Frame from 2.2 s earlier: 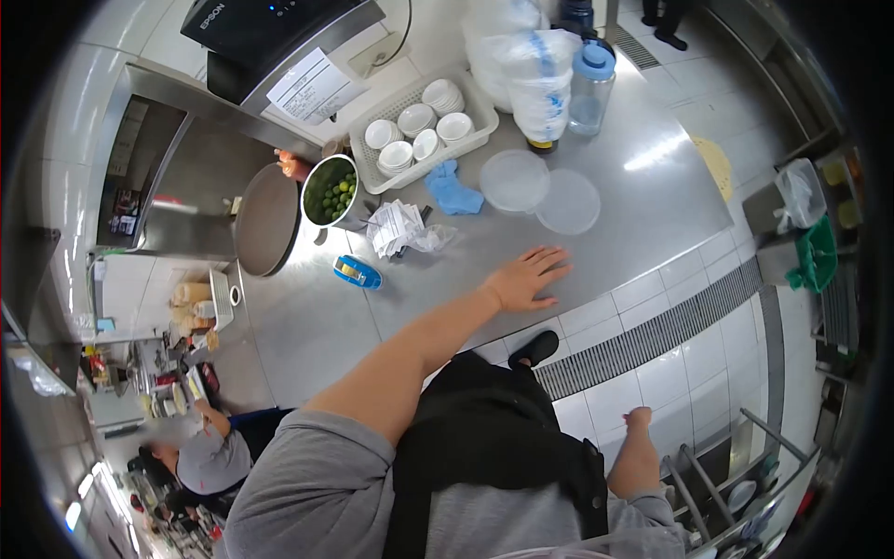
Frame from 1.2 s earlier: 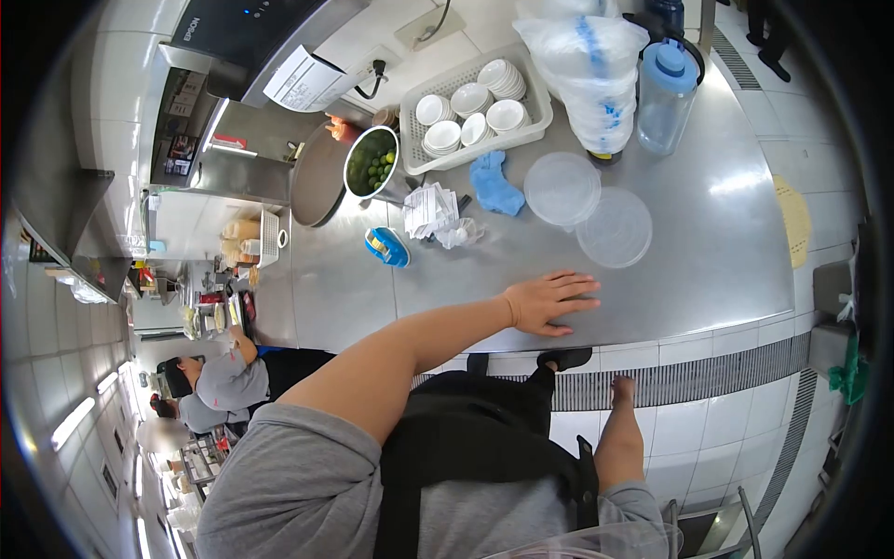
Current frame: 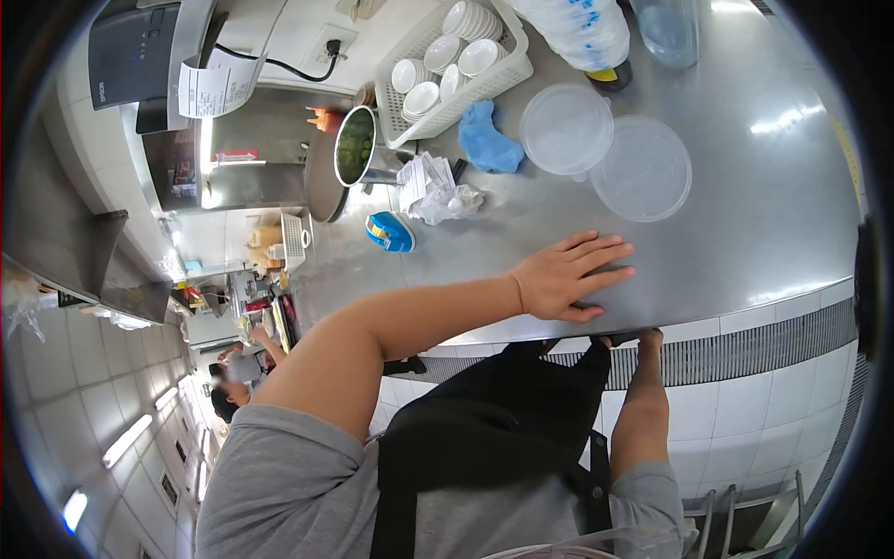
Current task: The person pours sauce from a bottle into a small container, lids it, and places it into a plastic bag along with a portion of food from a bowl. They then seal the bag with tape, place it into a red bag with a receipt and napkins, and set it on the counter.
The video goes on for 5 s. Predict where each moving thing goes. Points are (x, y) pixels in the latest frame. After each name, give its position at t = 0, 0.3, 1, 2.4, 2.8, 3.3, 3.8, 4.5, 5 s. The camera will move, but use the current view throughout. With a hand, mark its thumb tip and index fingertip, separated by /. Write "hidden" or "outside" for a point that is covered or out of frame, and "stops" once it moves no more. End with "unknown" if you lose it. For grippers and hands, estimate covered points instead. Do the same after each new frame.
red carrier bag: hidden hidden hidden (627, 299) (587, 298) (574, 347) (466, 394) (455, 374) (450, 373)
clear plastic storage box: hidden hidden hidden hidden hidden (580, 364) (539, 353) (457, 396) (459, 374)
bin of folded bags: hidden hidden hidden (609, 306) (618, 301) (598, 350) hidden hidden hidden
left hand: (595, 311)/(632, 272) (594, 310)/(631, 273) (604, 314)/(629, 269) (604, 314)/(628, 268) (604, 313)/(631, 270) (571, 351)/(615, 336) (447, 390)/(476, 392) (439, 369)/(452, 364) (437, 369)/(448, 365)
right hand: (641, 316)/(642, 322) (629, 296)/(631, 302) (609, 257)/(610, 268) (638, 322)/(637, 324) (605, 302)/(614, 311) (579, 339)/(566, 352) (535, 326)/(586, 333) (538, 365)/(561, 371) (540, 332)/(546, 330)

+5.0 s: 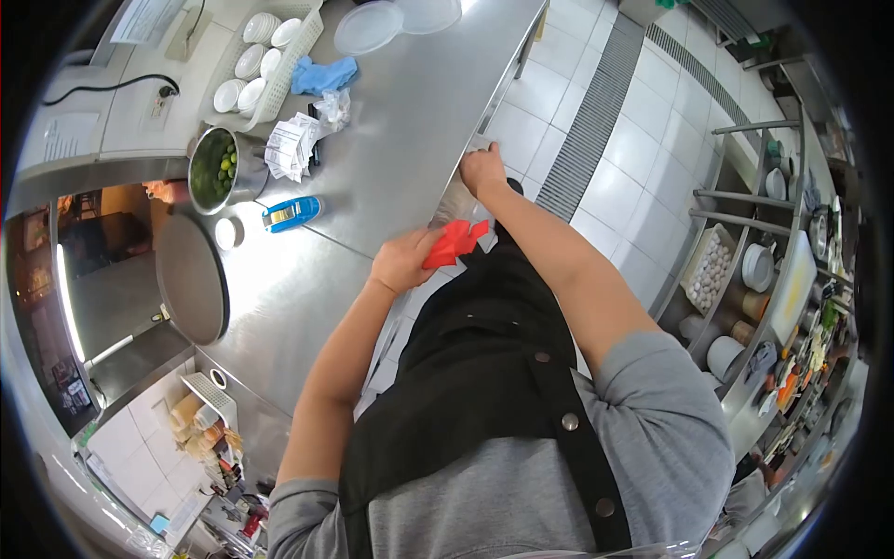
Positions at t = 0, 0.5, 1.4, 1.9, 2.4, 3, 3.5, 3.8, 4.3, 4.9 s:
red carrier bag: (453, 242) (451, 243) (449, 245) (449, 243) (404, 274) (279, 315) (190, 400) (180, 342) (251, 338) (242, 309)
clear packet of napkins and cutlery: hidden hidden (430, 114) (353, 156) stops
clear plastic storage box: (461, 203) (440, 212) (440, 212) (471, 181) hidden hidden hidden hidden hidden hidden
left hand: (440, 262)/(444, 231) (437, 265)/(441, 235) (440, 264)/(439, 237) (441, 261)/(441, 233) (400, 284)/(380, 275) (255, 364)/(255, 341) (181, 449)/(169, 425) (163, 403)/(153, 375) (218, 348)/(223, 318) (239, 318)/(203, 333)
right hand: (469, 169)/(471, 169) (456, 158)/(451, 143) (439, 126)/(428, 94) (481, 215)/(486, 207) (472, 231)/(467, 225) (341, 84)/(331, 74) (341, 68)/(341, 58) (217, 238)/(200, 222) (258, 325)/(250, 319) (237, 301)/(241, 279)

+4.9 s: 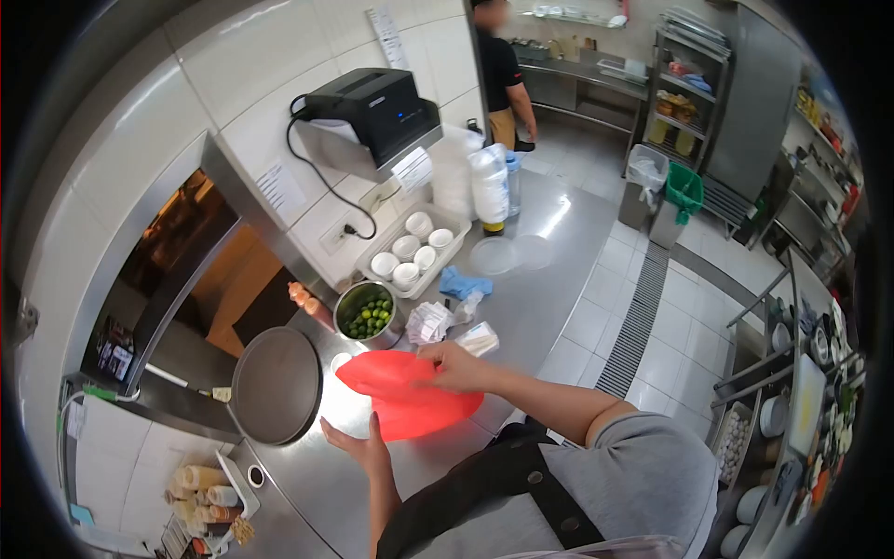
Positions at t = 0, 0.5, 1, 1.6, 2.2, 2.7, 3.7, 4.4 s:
red carrier bag: (412, 395) (447, 419) (406, 403) (442, 432) (410, 409) (425, 425) (409, 411) (413, 430)
left hand: (371, 416)/(327, 413) (440, 416)/(415, 403) (319, 422)/(309, 411) (396, 418)/(378, 395) (427, 421)/(382, 378) (387, 412)/(367, 390) (341, 421)/(338, 392) (389, 426)/(381, 392)
right hand: (415, 387)/(421, 376) (408, 411)/(432, 404) (466, 382)/(477, 368) (423, 391)/(415, 380) (403, 377)/(399, 359) (427, 406)/(406, 400) (438, 357)/(428, 353) (434, 438)/(418, 416)

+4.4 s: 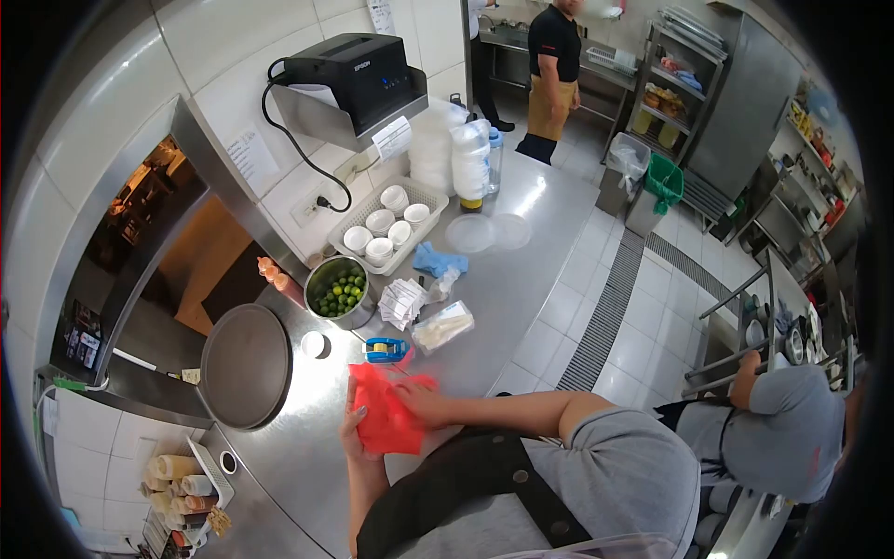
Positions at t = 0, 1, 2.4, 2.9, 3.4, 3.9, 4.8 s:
red carrier bag: (388, 414) (390, 408) (418, 399) (437, 393) (465, 333) (464, 338) (454, 311)
clear packet of napkins and cutlery: (443, 327) (443, 327) (445, 333) (404, 405) (435, 361) (459, 326) hidden
left hand: (364, 411)/(355, 374) (355, 435)/(347, 412) (408, 414)/(399, 397) (404, 415)/(381, 392) (418, 414)/(407, 389) (414, 420)/(410, 412) (415, 420)/(410, 418)
right hand: (409, 422)/(392, 399) (428, 386)/(418, 373) (453, 338)/(451, 319) (417, 406)/(408, 397) (451, 347)/(447, 341) (452, 337)/(451, 331) (420, 306)/(430, 297)

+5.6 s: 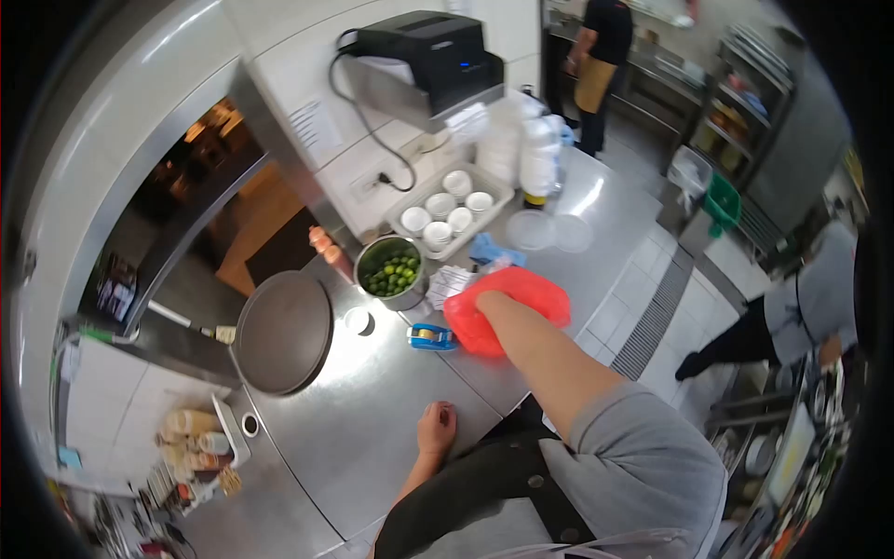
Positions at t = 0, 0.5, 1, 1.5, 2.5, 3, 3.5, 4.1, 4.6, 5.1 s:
left hand: (452, 410)/(449, 407) (452, 409)/(450, 406) (449, 408)/(447, 407) (510, 406)/(510, 401) (738, 256)/(720, 176) (757, 207)/(768, 150) (756, 259)/(773, 177) (562, 310)/(519, 305) (547, 351)/(520, 347) (540, 400)/(529, 392)
right hand: (460, 308)/(471, 298) (474, 325)/(485, 316) (484, 306)/(479, 302) (554, 299)/(549, 295) (585, 251)/(586, 234) (585, 252)/(583, 237) (585, 252)/(582, 237) (591, 251)/(589, 241) (501, 325)/(499, 326) (510, 392)/(505, 396)

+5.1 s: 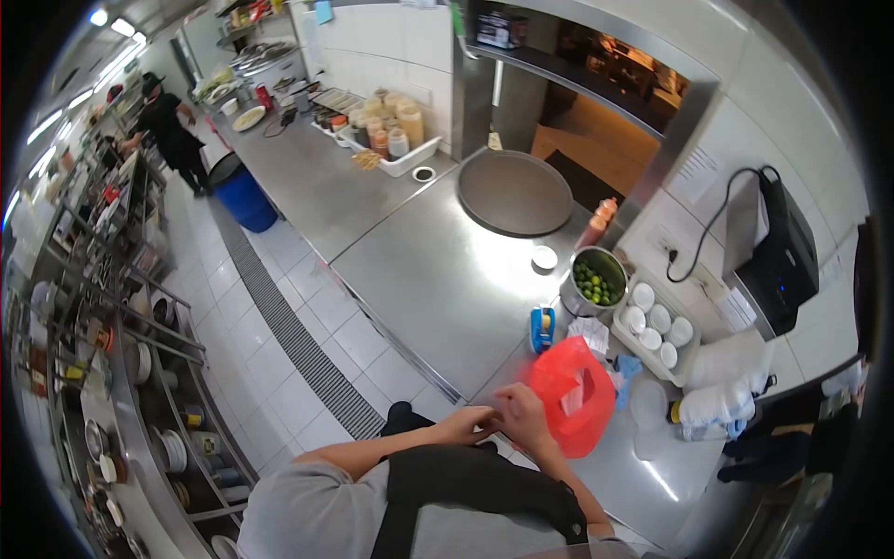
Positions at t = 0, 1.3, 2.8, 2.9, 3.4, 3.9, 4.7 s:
left hand: (494, 431)/(503, 420) (141, 353)/(180, 484) (107, 312)/(145, 345) (93, 359)/(132, 380) (70, 387)/(96, 398) (70, 303)/(82, 309) (129, 156)/(134, 157)
right hand: (505, 400)/(502, 395) (469, 374)/(482, 360) (392, 327)/(384, 302) (363, 305)/(352, 282) (337, 280)/(340, 259) (331, 276)/(336, 256) (238, 186)/(242, 172)

